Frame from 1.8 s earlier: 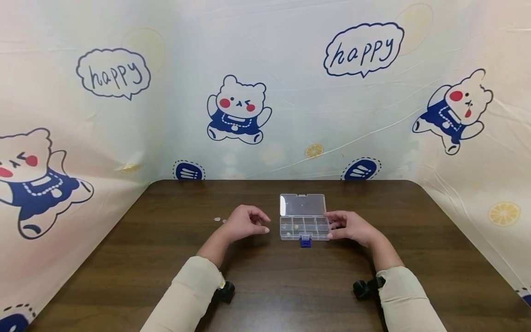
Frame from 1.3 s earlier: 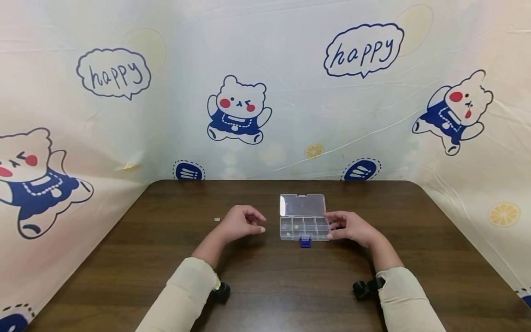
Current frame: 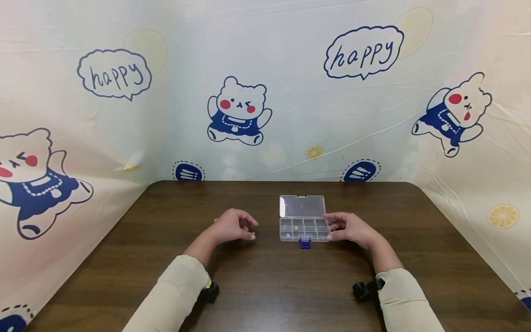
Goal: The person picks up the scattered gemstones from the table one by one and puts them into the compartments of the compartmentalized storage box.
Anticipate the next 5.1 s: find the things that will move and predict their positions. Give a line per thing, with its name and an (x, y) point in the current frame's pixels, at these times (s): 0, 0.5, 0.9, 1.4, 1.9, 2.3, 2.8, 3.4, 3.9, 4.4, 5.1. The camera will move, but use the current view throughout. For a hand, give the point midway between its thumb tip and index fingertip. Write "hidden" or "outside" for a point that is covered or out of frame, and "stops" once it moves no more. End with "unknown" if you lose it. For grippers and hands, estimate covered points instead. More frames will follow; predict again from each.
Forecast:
small grayish translucent gemstone: (253, 232) (253, 232) (254, 234) (254, 234) (253, 234) (253, 231) (253, 228) (258, 224) (263, 223) (269, 221) (278, 220)
left hand: (248, 233) (246, 236) (246, 236) (246, 236) (244, 236) (245, 233) (245, 229) (250, 226) (255, 224) (261, 223) (270, 223)

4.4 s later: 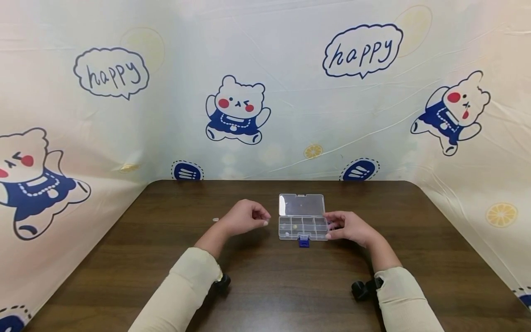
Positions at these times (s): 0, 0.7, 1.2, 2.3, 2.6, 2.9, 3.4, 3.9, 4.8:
small grayish translucent gemstone: (268, 220) (276, 220) (283, 219) (297, 225) (298, 225) (297, 224) hidden hidden hidden
left hand: (260, 222) (269, 222) (275, 221) (289, 229) (290, 229) (289, 228) (284, 225) (276, 226) (262, 223)

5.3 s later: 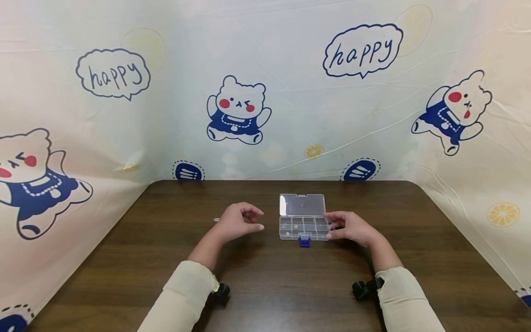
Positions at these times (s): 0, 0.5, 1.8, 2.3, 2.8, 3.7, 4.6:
orange gemstone: (236, 230) (236, 230) (236, 230) (236, 230) (237, 231) (240, 228) (249, 224)
left hand: (255, 221) (248, 222) (234, 228) (230, 233) (229, 233) (231, 230) (241, 226)

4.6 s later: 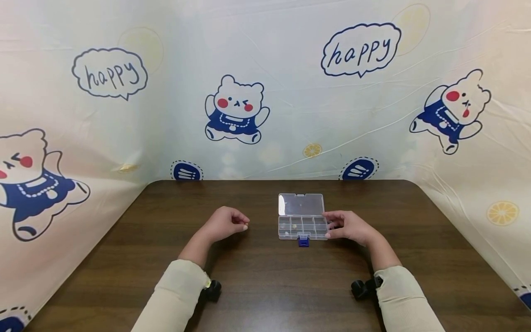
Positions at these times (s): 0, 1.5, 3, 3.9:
orange gemstone: (247, 224) (265, 220) (282, 217) (293, 214)
left hand: (240, 226) (257, 222) (276, 219) (286, 217)

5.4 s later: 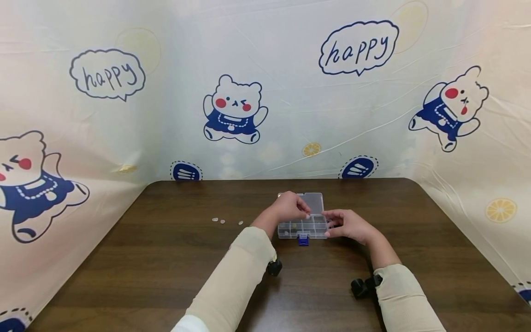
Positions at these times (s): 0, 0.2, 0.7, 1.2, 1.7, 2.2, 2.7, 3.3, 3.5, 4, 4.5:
left hand: (302, 217) (303, 218) (301, 219) (297, 218) (293, 218) (288, 218) (283, 218) (276, 219) (275, 220) (268, 223) (262, 223)

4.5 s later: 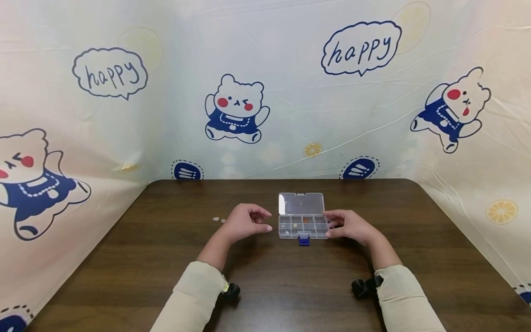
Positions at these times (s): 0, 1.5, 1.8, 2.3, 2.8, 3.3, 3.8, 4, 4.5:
left hand: (263, 223) (235, 221) (227, 219) (214, 217) (204, 220) (208, 221) (209, 224) stops

